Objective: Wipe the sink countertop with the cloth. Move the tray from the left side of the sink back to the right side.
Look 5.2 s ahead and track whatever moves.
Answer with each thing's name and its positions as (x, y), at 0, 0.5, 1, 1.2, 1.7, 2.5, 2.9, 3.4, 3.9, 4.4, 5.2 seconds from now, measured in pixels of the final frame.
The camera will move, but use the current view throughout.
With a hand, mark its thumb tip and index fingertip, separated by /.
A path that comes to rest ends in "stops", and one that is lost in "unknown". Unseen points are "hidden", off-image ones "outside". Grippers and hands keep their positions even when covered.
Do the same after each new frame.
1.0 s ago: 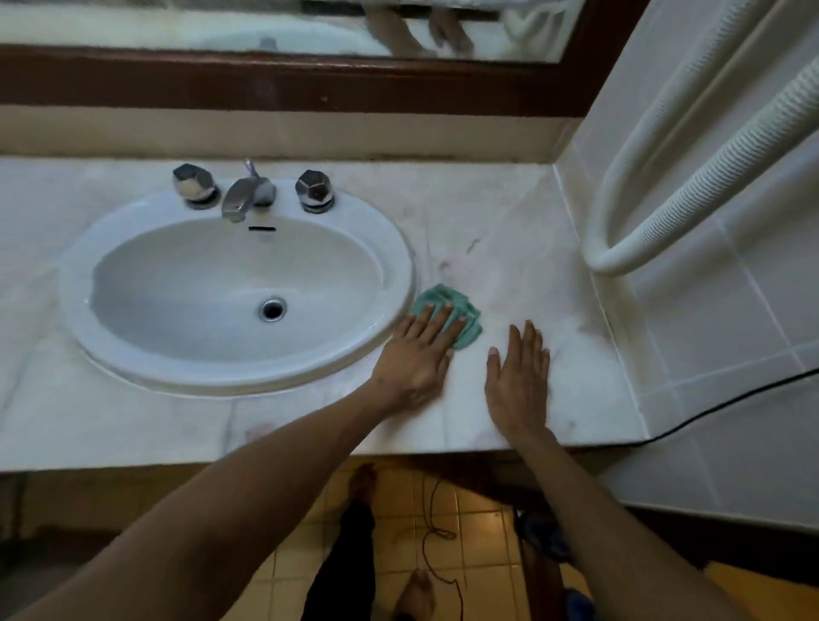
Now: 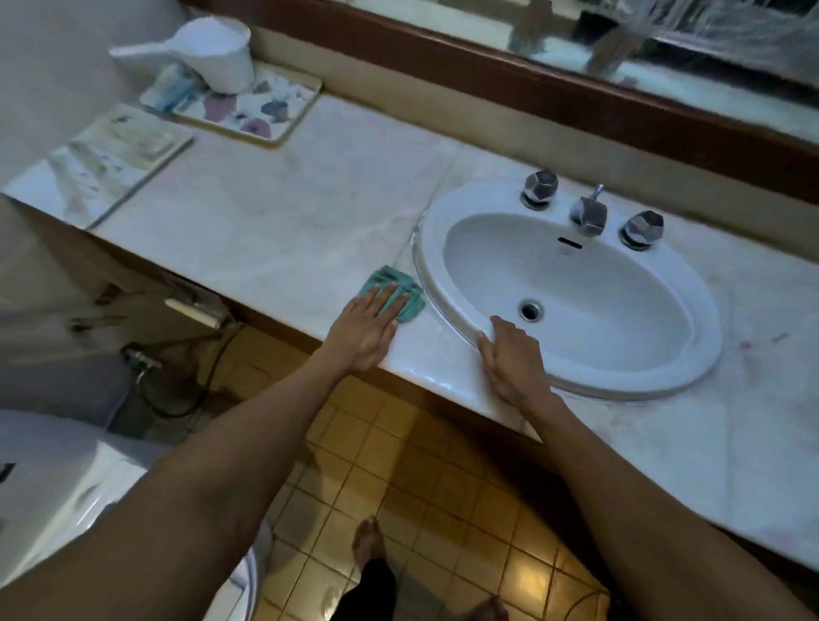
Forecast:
green cloth: (393, 293) (330, 259) (338, 229) (342, 188) (342, 163) stops
white tray of toiletries: (100, 164) (100, 164) (100, 164) (100, 164) (100, 164) (100, 164) (93, 167) (102, 189) (233, 196) (476, 316) (767, 291)
left hand: (393, 321)/(400, 294) (325, 281)/(332, 260) (329, 243)/(340, 221) (338, 200)/(343, 184) (337, 147)/(344, 159) (25, 178)/(0, 182) (41, 207)/(20, 202) (34, 221)/(27, 205) (167, 209)/(155, 177) (404, 284)/(396, 236) (669, 265)/(672, 221)
right hand: (484, 335)/(492, 326) (419, 278)/(433, 264) (397, 209)/(416, 194) (387, 186)/(409, 173) (385, 182)/(407, 171) (164, 128)/(191, 120) (156, 140)/(186, 129) (168, 168)/(206, 170) (296, 198)/(330, 173) (560, 345)/(608, 326) (818, 353)/outside

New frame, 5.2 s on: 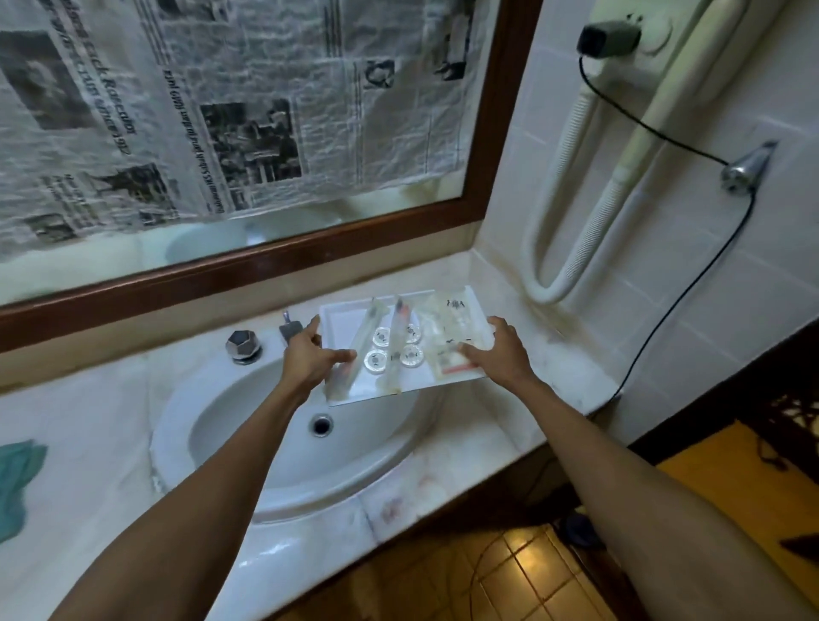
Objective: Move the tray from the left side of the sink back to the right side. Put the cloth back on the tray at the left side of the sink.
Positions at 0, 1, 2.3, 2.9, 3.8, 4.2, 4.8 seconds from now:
green cloth: (13, 484) (13, 484) (13, 484) (13, 484) (1, 484) (18, 482) outside
white tray of toiletries: (404, 343) (447, 264) (458, 252) (436, 257) hidden hidden hidden
left hand: (355, 357)/(334, 329) (419, 276)/(397, 275) (417, 276)/(392, 269) (235, 338)/(235, 330) outside outside outside
right hand: (456, 346)/(486, 323) (471, 274)/(494, 271) (470, 290)/(486, 259) (275, 286)/(273, 274) (65, 452)/(79, 426) (59, 451)/(69, 423) outside

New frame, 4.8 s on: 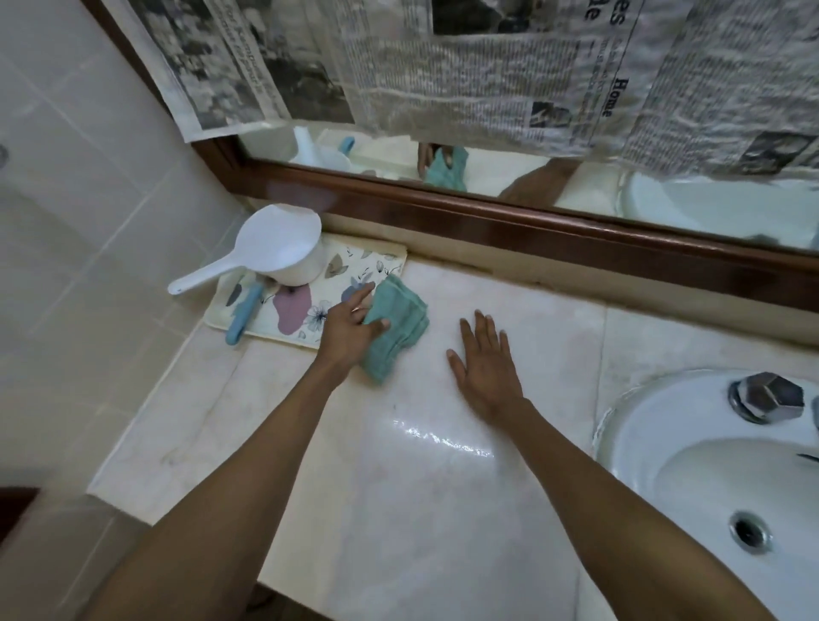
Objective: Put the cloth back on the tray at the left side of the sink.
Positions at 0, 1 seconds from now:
green cloth: (394, 323) (352, 294)
left hand: (388, 325)/(372, 288) (369, 322)/(376, 296)
right hand: (453, 350)/(468, 319) (402, 326)/(424, 299)

